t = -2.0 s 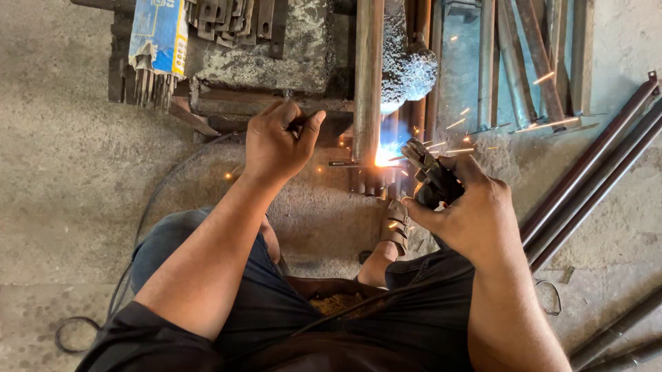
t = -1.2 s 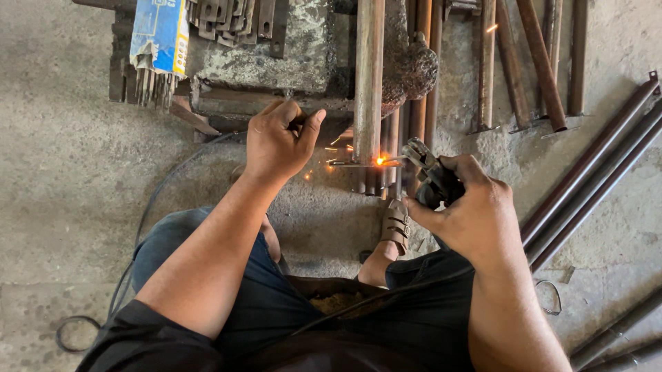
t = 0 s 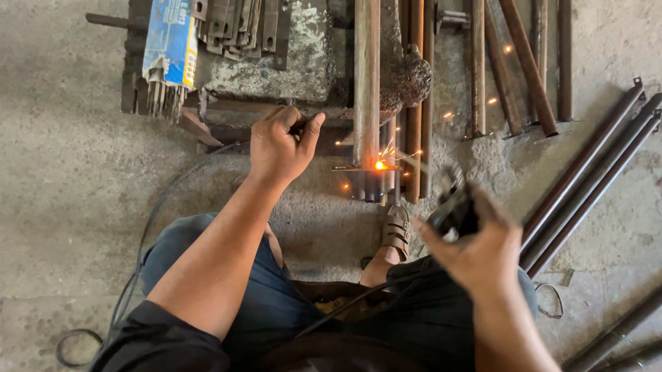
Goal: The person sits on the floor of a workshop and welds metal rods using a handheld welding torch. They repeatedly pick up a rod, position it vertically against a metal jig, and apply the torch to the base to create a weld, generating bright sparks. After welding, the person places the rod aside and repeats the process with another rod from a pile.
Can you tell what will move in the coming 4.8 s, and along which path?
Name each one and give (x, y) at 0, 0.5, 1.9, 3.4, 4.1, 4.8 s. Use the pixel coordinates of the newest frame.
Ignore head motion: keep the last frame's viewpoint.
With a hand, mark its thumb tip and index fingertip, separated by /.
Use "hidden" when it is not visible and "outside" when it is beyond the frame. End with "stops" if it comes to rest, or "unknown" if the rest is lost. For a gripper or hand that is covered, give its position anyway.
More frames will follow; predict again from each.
black welding electrode holder: (455, 209) (396, 232) (445, 208) (398, 224) (400, 222) (600, 278)
left hand: (321, 116)/(295, 135) (320, 115)/(292, 134) (316, 113)/(295, 127) (318, 111)/(296, 124) (317, 110)/(301, 119) (307, 100)/(281, 118)
right hand: (423, 221)/(453, 206) (381, 238)/(406, 214) (413, 211)/(429, 193) (380, 228)/(400, 206) (381, 227)/(401, 206) (640, 271)/(592, 258)

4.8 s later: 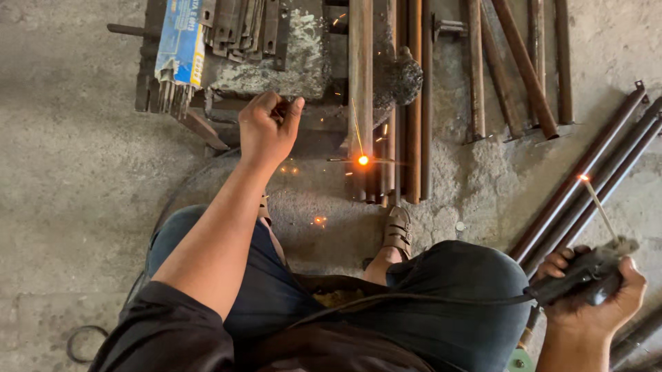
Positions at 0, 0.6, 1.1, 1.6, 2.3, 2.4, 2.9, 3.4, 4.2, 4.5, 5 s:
black welding electrode holder: (588, 273) (382, 234) (376, 218) (378, 215) (385, 217) (382, 214) (390, 211) (412, 206) hidden hidden (523, 333)
grey steel pipe with end plate: (360, 76) (360, 76) (360, 76) (360, 76) (360, 76) (360, 76) (360, 76) (360, 76) (371, 50) (368, 47) (361, 65)
left hand: (303, 99)/(280, 116) (306, 101)/(285, 118) (304, 101)/(281, 120) (298, 103)/(281, 115) (292, 102)/(269, 121) (293, 102)/(276, 117) (294, 101)/(270, 120) (289, 99)/(272, 111) (386, 64)/(352, 51) (365, 78)/(351, 51) (362, 141)/(342, 135)
right hand: (624, 263)/(579, 254) (366, 238)/(391, 209) (360, 226)/(382, 197) (362, 223)/(382, 197) (367, 224)/(394, 197) (365, 223)/(389, 196) (370, 218)/(398, 192) (393, 205)/(409, 198) unknown

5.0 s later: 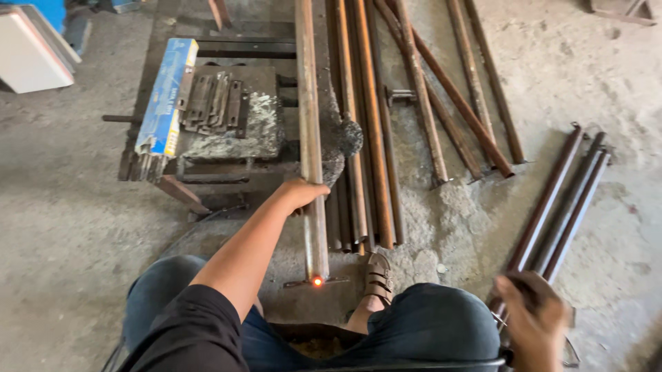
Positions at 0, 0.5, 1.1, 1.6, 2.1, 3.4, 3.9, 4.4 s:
grey steel pipe with end plate: (310, 129) (319, 115) (486, 54) (511, 80) stops
rusty orange steel pipe: (350, 116) (350, 116) (350, 116) (350, 116) (350, 116) (369, 83) (324, 93) (339, 93)
left hand: (327, 191)/(312, 189) (323, 201)/(310, 200) (484, 72)/(458, 91) (353, 218)/(340, 223) (336, 244)/(319, 241) (387, 178)/(390, 183) (348, 149)/(343, 152) (332, 219)/(315, 190)
right hand: (502, 283)/(506, 279) (411, 252)/(413, 252) (469, 258)/(471, 257) (452, 260)/(455, 259) (425, 251)/(431, 249) (409, 220)/(417, 213) (390, 222)/(398, 215) (385, 231)/(391, 224)

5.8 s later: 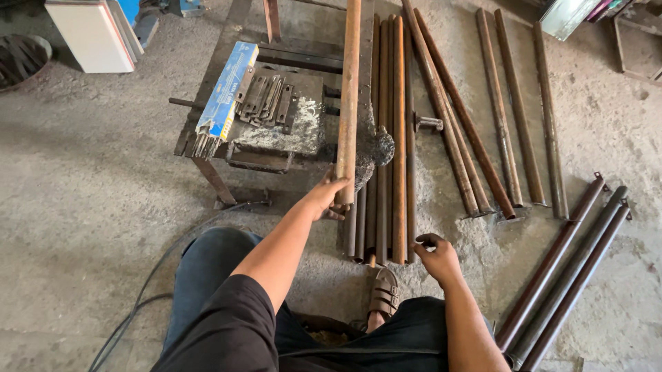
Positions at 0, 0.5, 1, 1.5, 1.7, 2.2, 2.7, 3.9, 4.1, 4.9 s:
black welding electrode holder: (522, 367) (522, 367) (522, 367) (522, 367) (522, 367) hidden hidden (424, 206) stops
rusty orange steel pipe: (350, 98) (347, 98) (349, 111) (351, 115) (345, 114) (330, 109) stops
flat metal plate with holes: (245, 84) (245, 84) (245, 84) (245, 84) (245, 84) (245, 84) (252, 98) (267, 135) (270, 147) (345, 206)
left hand: (351, 182)/(336, 166) (351, 185)/(342, 174) (353, 183)/(350, 176) (351, 179)/(347, 179) (340, 169)/(336, 174) (315, 157)/(310, 161) (253, 135)/(252, 120) (246, 136)/(251, 133) (260, 150)/(260, 151) (318, 211)/(327, 210)
right hand: (414, 245)/(418, 240) (411, 246)/(418, 239) (414, 244)/(420, 238) (413, 242)/(419, 236) (412, 241)/(418, 234) (482, 274)/(493, 260) (519, 311)/(527, 314) (442, 196)/(439, 204) (431, 196)/(430, 202) (423, 200)/(428, 200)

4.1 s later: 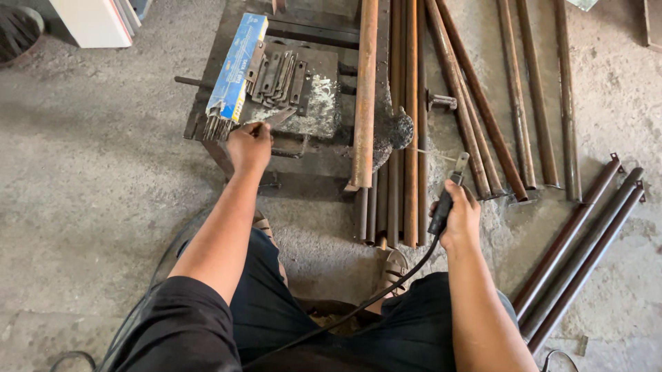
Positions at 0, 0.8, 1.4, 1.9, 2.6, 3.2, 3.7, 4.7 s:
black welding electrode holder: (447, 200) (446, 203) (440, 203) (409, 202) (414, 200) (405, 203) (401, 205) (395, 207)
flat metal plate with holes: (275, 120) (360, 184) (368, 187) (366, 179) (357, 179) stops
left hand: (265, 125)/(266, 125) (327, 194)/(337, 192) (335, 191)/(341, 189) (343, 188)/(343, 188) (339, 192)/(340, 196) (342, 190)/(341, 188) stops
right hand: (449, 183)/(446, 188) (440, 186)/(445, 186) (421, 199)/(435, 200) (391, 219)/(417, 194) (396, 215)/(422, 192) (388, 222)/(415, 192) (386, 223)/(413, 193) (380, 221)/(407, 195)

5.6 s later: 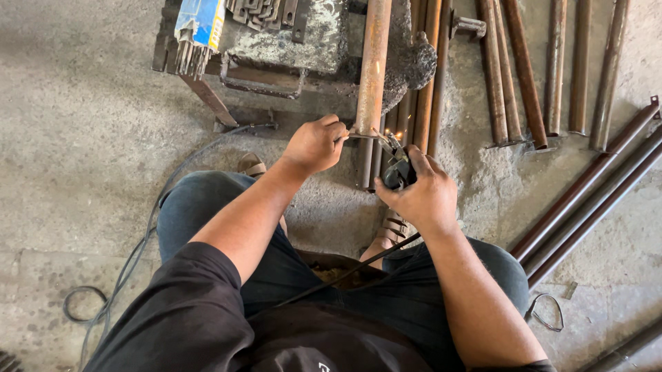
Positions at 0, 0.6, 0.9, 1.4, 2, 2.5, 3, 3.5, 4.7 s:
black welding electrode holder: (398, 166) (406, 167) (410, 165) (400, 170) (400, 172) (399, 174) (406, 170) (427, 162) (400, 139)
left hand: (342, 139)/(342, 136) (343, 139)/(342, 139) (344, 137)/(340, 137) (343, 140)/(341, 138) (342, 143)/(340, 140) (342, 140)/(340, 142) (344, 142)/(340, 141) (342, 142)/(340, 140) (341, 144)/(318, 139)
right hand: (379, 180)/(413, 146) (390, 178)/(415, 150) (389, 183)/(425, 149) (382, 186)/(414, 152) (382, 187)/(407, 147) (380, 188)/(406, 148) (386, 178)/(413, 149) (400, 172)/(434, 145) (380, 162)/(409, 123)

